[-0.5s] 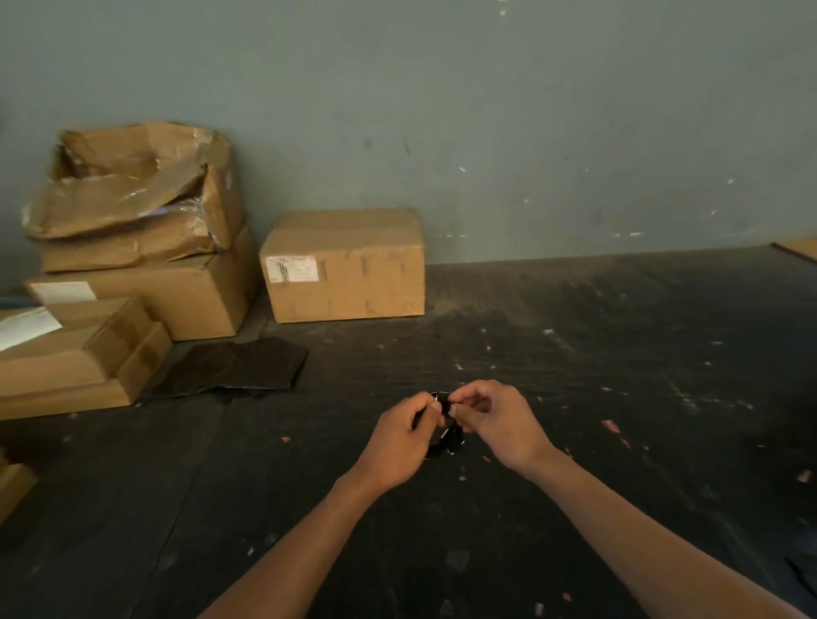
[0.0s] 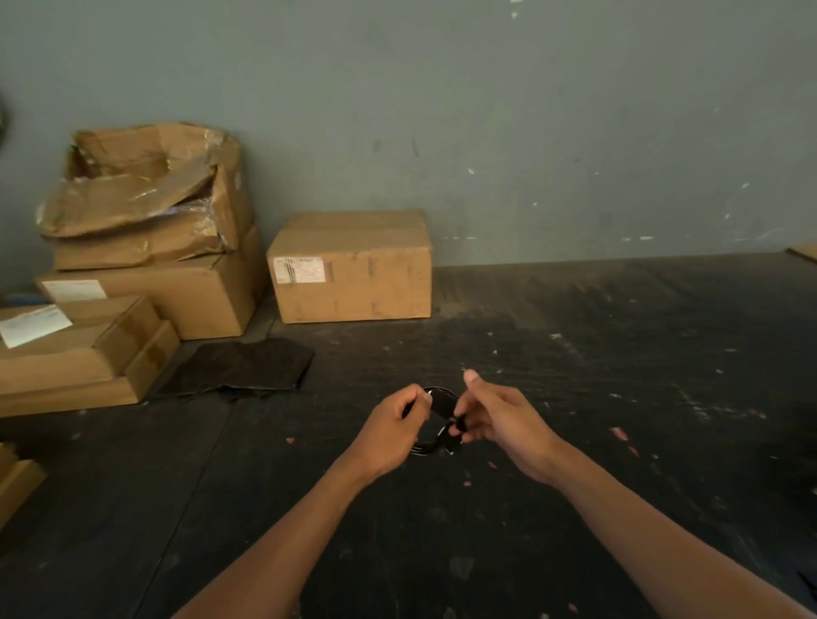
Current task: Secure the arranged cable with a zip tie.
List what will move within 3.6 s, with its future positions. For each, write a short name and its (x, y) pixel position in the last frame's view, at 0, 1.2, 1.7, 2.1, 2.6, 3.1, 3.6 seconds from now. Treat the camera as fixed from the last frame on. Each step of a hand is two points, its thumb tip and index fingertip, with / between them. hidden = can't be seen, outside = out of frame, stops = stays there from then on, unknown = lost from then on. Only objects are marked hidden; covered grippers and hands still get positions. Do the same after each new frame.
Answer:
coiled black cable: (435, 421) (444, 397) (441, 406) (440, 413) (443, 426) (440, 414) (432, 448)
left hand: (428, 395)/(431, 417) (424, 387)/(433, 372) (432, 393)/(438, 372) (430, 397)/(442, 375) (437, 407)/(438, 388) (426, 384)/(433, 371) (415, 430)/(418, 413)
right hand: (462, 380)/(452, 415) (446, 392)/(430, 383) (455, 405)/(447, 391) (453, 388)/(448, 380) (457, 391)/(452, 375) (467, 384)/(462, 379) (449, 431)/(446, 425)

